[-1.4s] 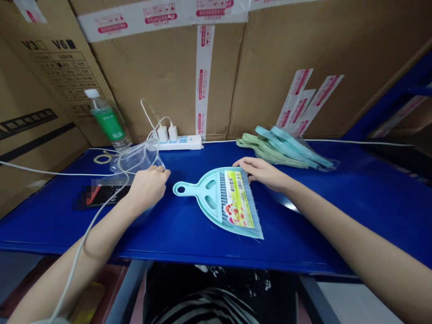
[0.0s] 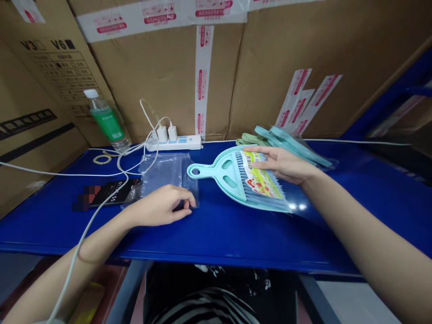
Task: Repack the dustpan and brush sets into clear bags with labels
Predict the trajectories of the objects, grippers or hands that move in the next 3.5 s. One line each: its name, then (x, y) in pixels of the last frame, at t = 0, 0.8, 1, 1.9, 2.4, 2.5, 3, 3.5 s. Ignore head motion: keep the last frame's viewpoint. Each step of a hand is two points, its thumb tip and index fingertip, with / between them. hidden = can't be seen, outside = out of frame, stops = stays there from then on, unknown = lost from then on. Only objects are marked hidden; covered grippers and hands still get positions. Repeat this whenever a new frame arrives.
light blue dustpan and brush set with label: (240, 177) (235, 185) (235, 185) (225, 192) (212, 193) (213, 192) (215, 188) (213, 191)
clear plastic bag: (167, 176) (173, 188) (174, 188) (181, 182) (190, 184) (193, 189) (191, 189) (197, 192)
left hand: (189, 208)/(193, 212) (184, 197)/(183, 204) (184, 202)/(186, 209) (198, 201)/(196, 209) (199, 199)/(202, 205) (190, 187)/(194, 191) (163, 182)/(165, 185) (165, 181)/(167, 184)
right hand: (246, 166)/(236, 152) (240, 173)/(232, 162) (240, 174)/(233, 162) (233, 180)/(226, 165) (222, 183)/(218, 166) stops

